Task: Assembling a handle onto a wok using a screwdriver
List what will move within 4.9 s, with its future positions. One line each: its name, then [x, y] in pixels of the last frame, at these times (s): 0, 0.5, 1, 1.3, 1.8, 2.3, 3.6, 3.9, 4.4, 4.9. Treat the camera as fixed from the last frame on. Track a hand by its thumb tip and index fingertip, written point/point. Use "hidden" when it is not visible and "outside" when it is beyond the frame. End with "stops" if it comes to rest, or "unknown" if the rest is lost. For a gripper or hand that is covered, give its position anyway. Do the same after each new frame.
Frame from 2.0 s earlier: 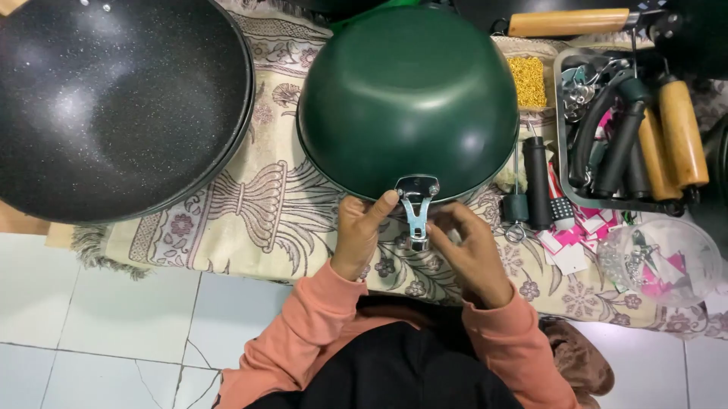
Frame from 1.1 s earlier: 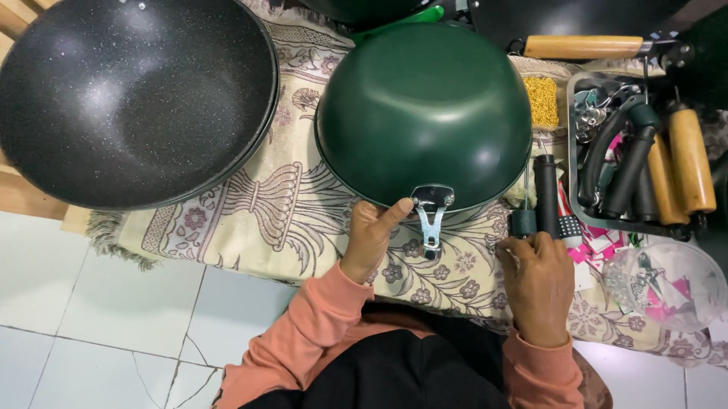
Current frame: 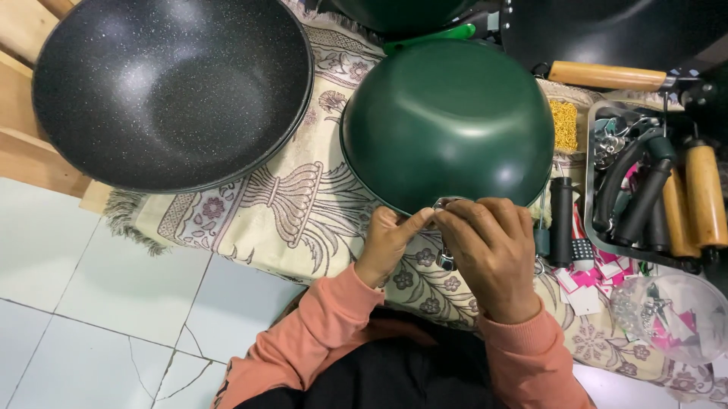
metal handle bracket: [445, 235] [446, 237] [447, 250] stops
left hand: [427, 215]/[430, 213] [426, 212]/[429, 221] [426, 209]/[435, 219] [413, 216]/[420, 217] [411, 215]/[418, 217] [420, 217]/[424, 211] stops

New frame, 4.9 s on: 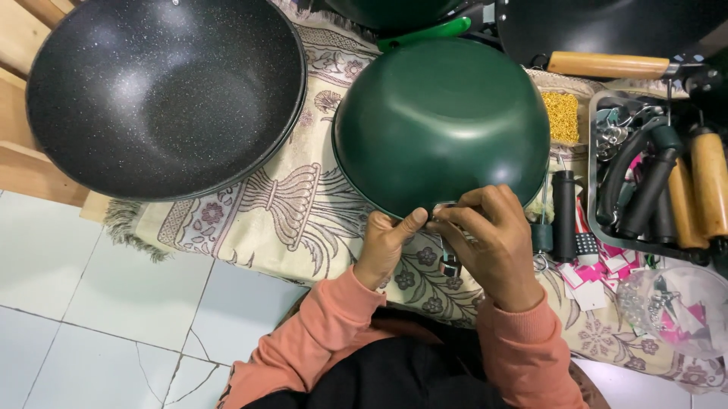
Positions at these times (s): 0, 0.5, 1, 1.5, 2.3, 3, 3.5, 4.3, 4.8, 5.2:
left hand: [418, 217]/[423, 211] [415, 215]/[419, 220] [414, 215]/[420, 211] [417, 219]/[420, 224] [425, 223]/[423, 207] [431, 218]/[430, 197] [425, 217]/[429, 201] [424, 214]/[426, 196] [421, 221]/[423, 206] [422, 221]/[423, 206]
right hand: [433, 215]/[437, 212] [435, 218]/[436, 216] [434, 216]/[432, 217] [446, 214]/[446, 218] [437, 216]/[439, 224] [435, 219]/[436, 213] [433, 220]/[433, 219] [437, 219]/[434, 220] [437, 221]/[434, 218] [438, 231]/[445, 220]

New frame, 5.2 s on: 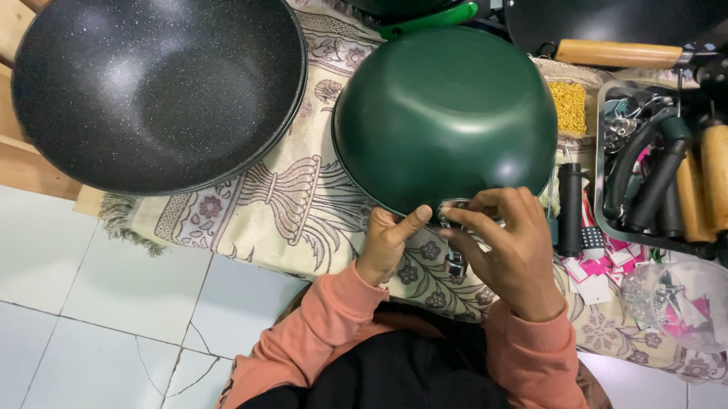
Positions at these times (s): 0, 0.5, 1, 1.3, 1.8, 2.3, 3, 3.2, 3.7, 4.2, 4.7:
metal handle bracket: [453, 239] [452, 233] [453, 233] [453, 233] [453, 236] [455, 233] [440, 232] [441, 233] [444, 230] stops
small metal nut: [442, 217] [443, 213] [442, 212] [442, 214] [444, 211] [441, 214] [424, 213] [427, 213] [429, 210] stops
left hand: [425, 215]/[426, 199] [425, 213]/[427, 196] [424, 212]/[425, 193] [424, 214]/[425, 197] [426, 208]/[428, 185] [424, 211]/[393, 244] [396, 219]/[404, 208] [400, 218]/[406, 205] [402, 215]/[410, 206] [417, 212]/[428, 205] [411, 213]/[421, 210]
right hand: [444, 226]/[451, 215] [472, 213]/[452, 210] [476, 209]/[458, 223] [473, 211]/[453, 219] [456, 210]/[451, 214] [571, 230]/[569, 224] [504, 253]/[511, 250] [506, 250]/[506, 248] [472, 224]/[478, 220] [462, 183]/[464, 164] [455, 187]/[458, 165]

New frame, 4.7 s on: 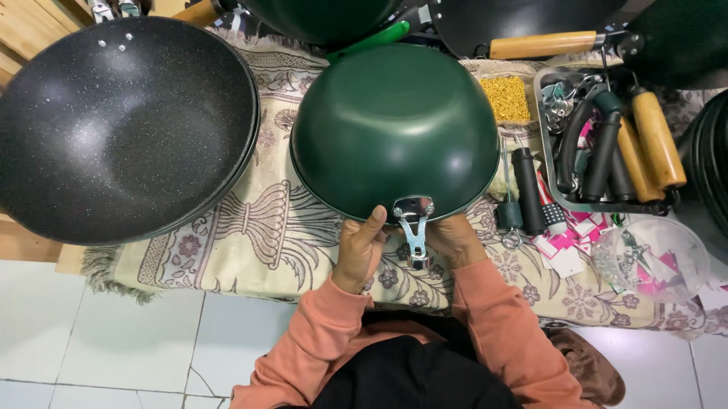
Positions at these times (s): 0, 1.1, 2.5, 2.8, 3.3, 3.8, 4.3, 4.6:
green wok: [395, 133] [401, 134] [394, 134] [395, 139] [394, 143] [412, 147] [397, 148] [398, 146]
metal handle bracket: [414, 227] [418, 228] [407, 229] [411, 235] [407, 240] [425, 246] [414, 248] [416, 248]
small metal nut: [398, 211] [402, 214] [390, 214] [395, 220] [390, 225] [408, 231] [399, 232] [402, 231]
small metal bolt: hidden [416, 204] [404, 205] [410, 211] [405, 216] [422, 222] hidden hidden
left hand: [377, 218]/[386, 213] [384, 210]/[393, 197] [367, 224]/[375, 215] [372, 225]/[380, 216] [368, 231]/[376, 220] [386, 223]/[389, 196] [377, 239]/[378, 221] [380, 238]/[379, 219]
right hand: [404, 186]/[404, 165] [408, 200]/[407, 171] [492, 243]/[496, 234] [485, 248]/[489, 243] [489, 231]/[492, 231] [517, 223]/[516, 212] [415, 227]/[418, 216] [406, 223]/[409, 218]

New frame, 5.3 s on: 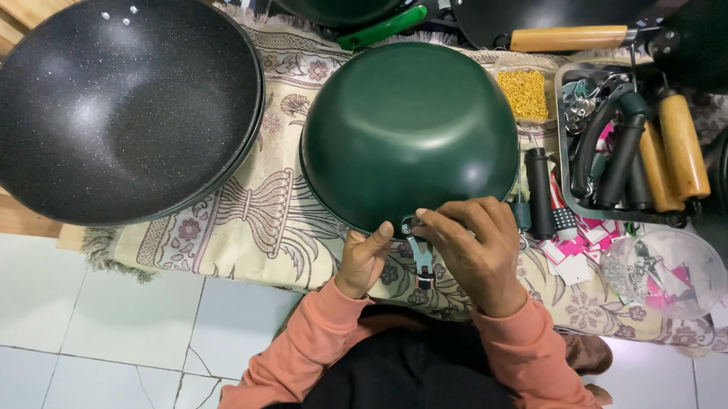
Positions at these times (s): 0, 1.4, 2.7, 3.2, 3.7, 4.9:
left hand: [387, 224]/[387, 197] [389, 222]/[390, 194] [386, 232]/[387, 211] [386, 225]/[388, 198] [386, 234]/[388, 213] [385, 225]/[389, 199]

